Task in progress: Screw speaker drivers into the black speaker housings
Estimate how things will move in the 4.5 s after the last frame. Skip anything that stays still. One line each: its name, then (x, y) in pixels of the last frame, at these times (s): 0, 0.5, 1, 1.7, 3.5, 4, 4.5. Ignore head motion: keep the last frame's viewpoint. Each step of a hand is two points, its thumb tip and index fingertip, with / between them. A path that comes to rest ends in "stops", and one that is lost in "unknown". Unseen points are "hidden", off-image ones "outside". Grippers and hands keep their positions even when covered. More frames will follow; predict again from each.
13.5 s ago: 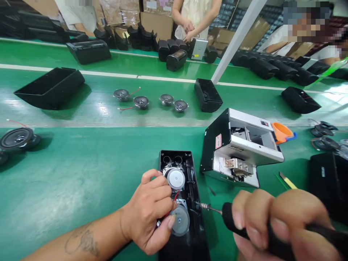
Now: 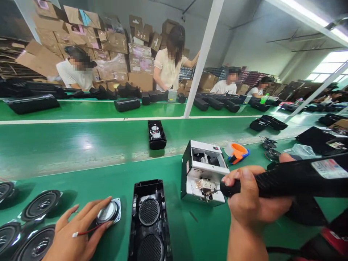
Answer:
black electric screwdriver: (288, 180) (231, 170) (211, 202) (182, 162) (240, 180) (230, 188) (190, 203)
round speaker driver: hidden (108, 209) (144, 241) (144, 202) (151, 203) stops
right hand: (240, 166)/(282, 153) (206, 177)/(216, 169) (217, 178)/(218, 171) (166, 161)/(181, 143) (225, 165)/(225, 179) (212, 181)/(218, 171) (173, 206)/(187, 208)

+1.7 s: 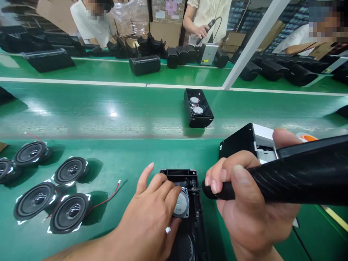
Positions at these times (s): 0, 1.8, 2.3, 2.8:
black electric screwdriver: (288, 178) hidden outside outside
round speaker driver: (178, 202) (188, 206) (191, 205) (188, 202)
left hand: (174, 213)/(185, 193) (176, 205)/(187, 192) (183, 206)/(192, 189) (180, 209)/(189, 193)

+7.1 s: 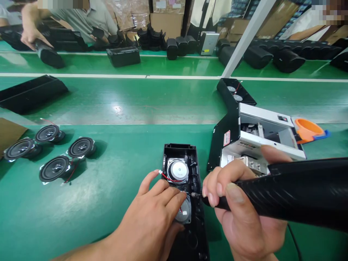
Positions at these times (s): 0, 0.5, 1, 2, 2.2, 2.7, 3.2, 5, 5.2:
black electric screwdriver: (288, 192) (280, 187) (287, 194) hidden outside outside (278, 248) hidden (320, 214)
black speaker housing: (184, 199) (184, 199) (184, 199) (184, 199) (184, 199) (184, 199) (184, 199) (187, 183) (185, 183)
round speaker driver: (178, 170) (178, 170) (178, 170) (178, 170) (178, 170) (178, 170) (178, 170) (182, 156) (179, 169)
round speaker driver: (182, 208) (181, 208) (184, 208) (182, 187) (183, 187) (185, 189) (187, 190) hidden (183, 191)
left hand: (173, 218)/(190, 201) (173, 218)/(189, 199) (174, 218)/(187, 205) (178, 192)/(187, 180) (176, 192)/(186, 181) (176, 197)/(184, 186) (178, 195)/(186, 185) (192, 190)/(203, 177) (194, 180)/(205, 180)
right hand: (229, 179)/(264, 147) (218, 176)/(251, 148) (201, 191)/(215, 174) outside (323, 145)/outside (288, 161)/outside (263, 229)/(249, 239) unknown

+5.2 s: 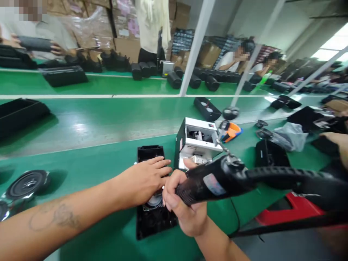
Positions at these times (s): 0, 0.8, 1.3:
black electric screwdriver: (207, 181) (262, 167) (207, 179)
black speaker housing: (154, 191) (140, 221) (151, 220)
round speaker driver: (149, 180) (138, 247) (151, 247)
round speaker driver: (154, 199) (141, 201) (150, 205)
left hand: (163, 187)/(173, 184) (124, 204)/(128, 175) (136, 212)/(134, 182)
right hand: (181, 192)/(193, 165) (225, 162)/(242, 143) (182, 173)/(209, 148)

